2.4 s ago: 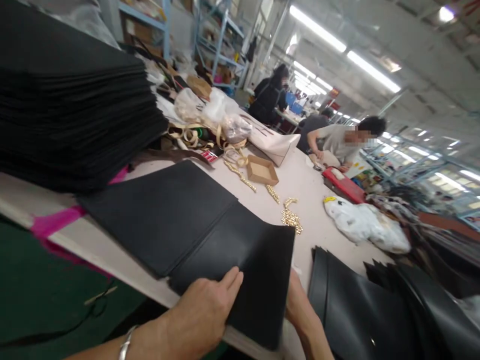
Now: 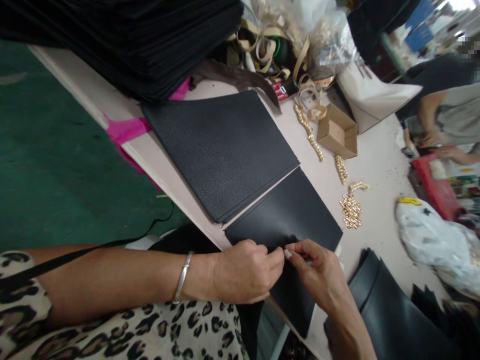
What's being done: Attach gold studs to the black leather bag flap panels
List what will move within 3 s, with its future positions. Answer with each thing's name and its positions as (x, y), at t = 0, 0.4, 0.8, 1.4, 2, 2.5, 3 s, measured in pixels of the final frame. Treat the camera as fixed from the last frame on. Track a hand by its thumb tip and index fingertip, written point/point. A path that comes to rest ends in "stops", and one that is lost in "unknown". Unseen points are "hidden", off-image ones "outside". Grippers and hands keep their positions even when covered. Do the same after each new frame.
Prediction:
black leather flap panel: (289, 235) (290, 237) (293, 240) (287, 238) (272, 233) (318, 272) (408, 347)
gold stud: (286, 250) (285, 250) (286, 251) (285, 246) (284, 246) (337, 278) (398, 315)
left hand: (272, 293)/(281, 261) (272, 285)/(282, 261) (275, 275)/(283, 263) (273, 274)/(281, 265) (253, 263)/(280, 265) (271, 286)/(307, 271) (278, 290)/(306, 247)
right hand: (290, 249)/(285, 252) (289, 249)/(286, 255) (290, 249)/(287, 257) (289, 249)/(291, 253) (312, 205)/(320, 197) unknown

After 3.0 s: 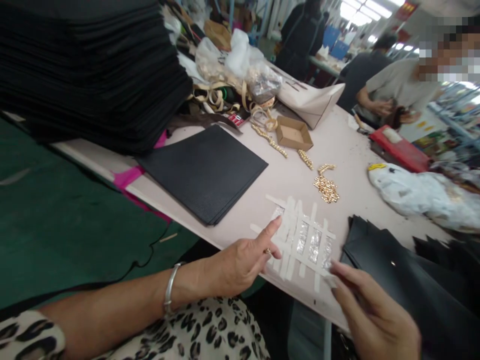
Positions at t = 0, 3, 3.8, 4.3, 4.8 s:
black leather flap panel: (206, 172) (257, 214) hidden hidden (253, 222)
left hand: (267, 258)/(279, 219) (246, 251)/(266, 223) unknown
right hand: (336, 282)/(334, 267) (290, 213)/(289, 206) (307, 182)/(311, 179) (309, 179)/(314, 175) (308, 180)/(310, 180)

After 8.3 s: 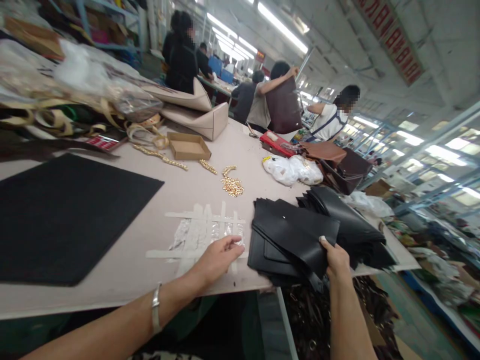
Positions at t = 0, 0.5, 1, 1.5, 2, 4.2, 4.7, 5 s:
handful of small gold screws: hidden hidden hidden hidden (239, 246) hidden (140, 257) (81, 275)
left hand: (245, 244)/(244, 240) (270, 235)/(263, 241) (271, 224)/(263, 220) (261, 225)/(259, 234) (248, 218)/(257, 232) unknown
right hand: (319, 233)/(318, 237) (325, 243)/(332, 244) (319, 259)/(326, 265) (318, 264)/(326, 266) (320, 265)/(330, 260) unknown

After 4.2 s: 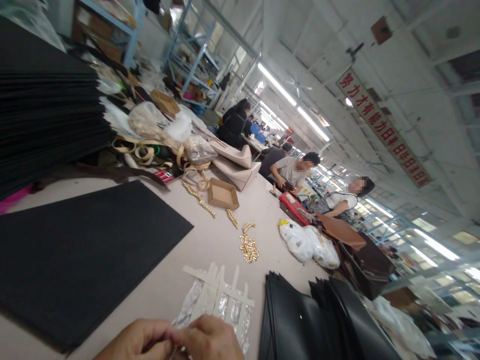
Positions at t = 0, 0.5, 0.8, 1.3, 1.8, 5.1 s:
black leather flap panel: (90, 250) (90, 250) (90, 250) (90, 250) (95, 298) (195, 326)
handful of small gold screws: hidden (153, 332) (96, 342) outside hidden hidden

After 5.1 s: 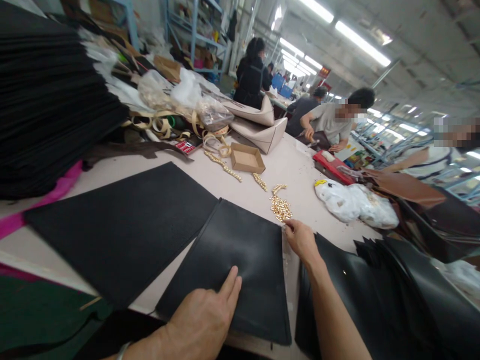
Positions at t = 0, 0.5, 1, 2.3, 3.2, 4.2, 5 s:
black leather flap panel: (233, 270) hidden hidden (230, 264) (230, 257) (229, 260) (225, 270)
right hand: (288, 227)/(283, 222) (276, 216)/(279, 218) (280, 218)/(279, 219) (241, 276)/(242, 280) (239, 280)/(238, 287) (236, 278)/(241, 281) (237, 254)/(242, 251)

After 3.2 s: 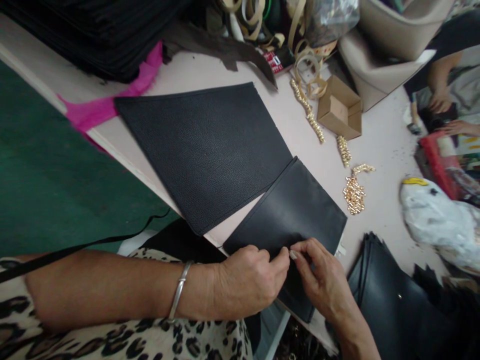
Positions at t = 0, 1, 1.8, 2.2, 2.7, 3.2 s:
black leather flap panel: (294, 228) (295, 232) (285, 237) (294, 238) (423, 305) outside
gold stud: (290, 251) (291, 250) (290, 249) (290, 249) (409, 257) (447, 334)
left hand: (278, 284)/(289, 262) (277, 289)/(286, 265) (272, 292)/(286, 267) (258, 269)/(283, 263) (309, 323)/(323, 286) (298, 218)/(335, 243)
right hand: (296, 253)/(292, 257) (294, 250)/(294, 252) (299, 226)/(302, 224) (312, 201)/(321, 183) outside (349, 344)/(353, 319)

